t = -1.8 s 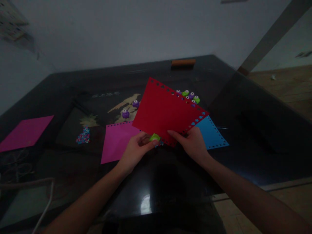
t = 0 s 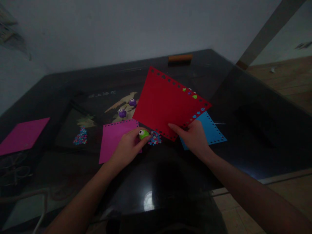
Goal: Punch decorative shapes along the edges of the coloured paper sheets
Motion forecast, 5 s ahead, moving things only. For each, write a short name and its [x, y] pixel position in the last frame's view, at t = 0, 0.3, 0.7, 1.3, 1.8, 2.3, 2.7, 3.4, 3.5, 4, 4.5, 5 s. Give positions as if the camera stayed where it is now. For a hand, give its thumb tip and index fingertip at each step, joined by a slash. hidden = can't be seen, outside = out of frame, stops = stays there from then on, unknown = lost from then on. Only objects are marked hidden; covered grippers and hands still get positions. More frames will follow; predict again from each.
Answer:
red paper sheet: [168, 103] [168, 103] [167, 102] [167, 104] [165, 111] [191, 134] [208, 129] [213, 126] [211, 126] [205, 125] [202, 125] [205, 123]
green craft punch: [143, 134] [144, 135] [144, 135] [144, 134] [143, 132] [143, 125] [160, 103] [165, 96] stops
left hand: [151, 136]/[149, 134] [151, 138]/[150, 133] [150, 138]/[150, 133] [150, 136]/[149, 130] [147, 135]/[148, 128] [146, 128]/[148, 122] [162, 105]/[163, 101] [165, 98]/[165, 91] [164, 99]/[165, 93] [181, 124]/[180, 129] [181, 127]/[179, 129] [174, 124]/[173, 118]
right hand: [168, 123]/[167, 119] [168, 123]/[167, 120] [168, 123]/[167, 120] [171, 120]/[166, 118] [173, 118]/[169, 114] [202, 125]/[198, 121] [216, 116]/[210, 119] [222, 113]/[214, 113] [220, 113]/[212, 113] [214, 115]/[210, 114] [214, 117]/[213, 114] [216, 115]/[217, 112]

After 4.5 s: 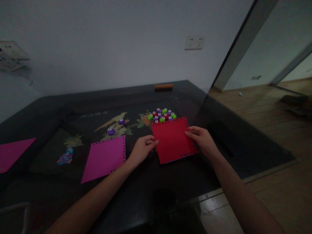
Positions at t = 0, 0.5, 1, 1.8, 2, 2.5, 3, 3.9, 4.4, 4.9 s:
left hand: [159, 142]/[159, 144] [154, 140]/[154, 134] [160, 151]/[164, 144] [163, 154]/[163, 144] [163, 154]/[163, 144] [163, 154]/[164, 144] [163, 154]/[164, 145] [163, 154]/[164, 144] [162, 153]/[164, 145] [132, 143]/[138, 138]

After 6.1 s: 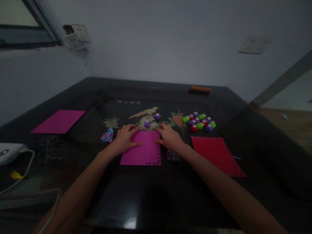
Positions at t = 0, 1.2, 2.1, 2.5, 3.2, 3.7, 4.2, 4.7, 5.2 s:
pink paper sheet with punched edges: [142, 148] [143, 142] [153, 130] [152, 129] [153, 127] [150, 125] [138, 116] [120, 111] [125, 112]
purple craft punch: [157, 116] [157, 116] hidden hidden hidden hidden hidden [157, 116] [164, 117]
left hand: [142, 143]/[141, 129] [136, 127]/[134, 123] [150, 147]/[145, 152] [151, 148]/[148, 151] [152, 147]/[151, 151] [150, 143]/[148, 150] [143, 133]/[143, 137] [135, 124]/[136, 127] [139, 127]/[140, 129]
right hand: [154, 140]/[155, 131] [156, 131]/[160, 132] [165, 118]/[168, 119] [166, 116]/[168, 116] [166, 118]/[168, 119] [172, 113]/[170, 116] [172, 113]/[170, 115] [156, 118]/[158, 114] [159, 120]/[162, 116]

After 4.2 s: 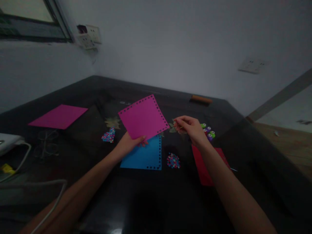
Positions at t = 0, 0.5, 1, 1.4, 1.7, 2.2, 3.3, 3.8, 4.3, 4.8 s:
pink paper sheet with punched edges: [144, 120] [128, 113] [133, 114] [149, 122] [159, 125] [162, 129] [163, 131] [162, 132] [164, 137] [163, 137]
purple craft punch: hidden [160, 121] [167, 123] [184, 147] [187, 152] [184, 157] stops
left hand: [147, 136]/[146, 141] [139, 127]/[139, 130] [143, 130]/[143, 133] [157, 139]/[156, 143] [167, 142]/[168, 148] [168, 148]/[167, 156] [169, 152]/[168, 158] [167, 155]/[167, 163] [168, 158]/[167, 167] [169, 159]/[169, 167]
right hand: [176, 120]/[174, 121] [159, 123]/[161, 119] [162, 125]/[165, 121] [180, 153]/[181, 142] [187, 152]/[185, 145] [181, 156]/[178, 149] [182, 157]/[180, 152] stops

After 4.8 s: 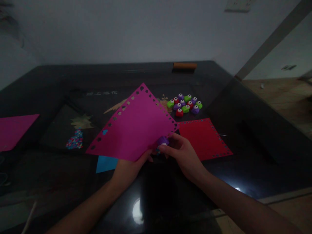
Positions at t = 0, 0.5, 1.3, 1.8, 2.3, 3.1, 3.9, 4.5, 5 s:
pink paper sheet with punched edges: [137, 125] [136, 126] [136, 126] [136, 126] [137, 125] [133, 122] [124, 117] stops
purple craft punch: [163, 142] [163, 143] [163, 143] [163, 142] [163, 141] [160, 141] [168, 136] [163, 136] [158, 139]
left hand: [149, 150]/[150, 158] [150, 149]/[151, 158] [150, 149]/[152, 157] [150, 149]/[151, 158] [150, 149]/[150, 158] [147, 147]/[149, 157] [144, 142]/[149, 149] stops
right hand: [158, 147]/[160, 139] [158, 147]/[160, 140] [158, 146]/[161, 140] [158, 145]/[160, 139] [158, 143]/[160, 139] [156, 147]/[158, 138] [172, 125]/[159, 138] [155, 137]/[157, 136] [154, 141]/[153, 136]

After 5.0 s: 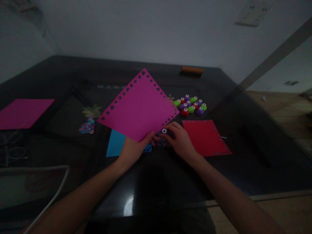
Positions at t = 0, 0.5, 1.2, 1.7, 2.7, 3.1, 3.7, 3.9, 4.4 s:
pink paper sheet with punched edges: [140, 107] [141, 107] [141, 108] [139, 106] [138, 108] [140, 109] [142, 111] [143, 110] [146, 111]
purple craft punch: [165, 133] [169, 128] [173, 131] [173, 129] [181, 117] [175, 104] [173, 96] [173, 97] [177, 99]
right hand: [162, 134]/[160, 130] [165, 129]/[165, 127] [173, 123]/[169, 129] [172, 126]/[169, 127] [177, 121]/[177, 113] [173, 105]/[175, 103] [173, 98]/[174, 96] [173, 99]/[174, 97] [194, 113]/[190, 113]

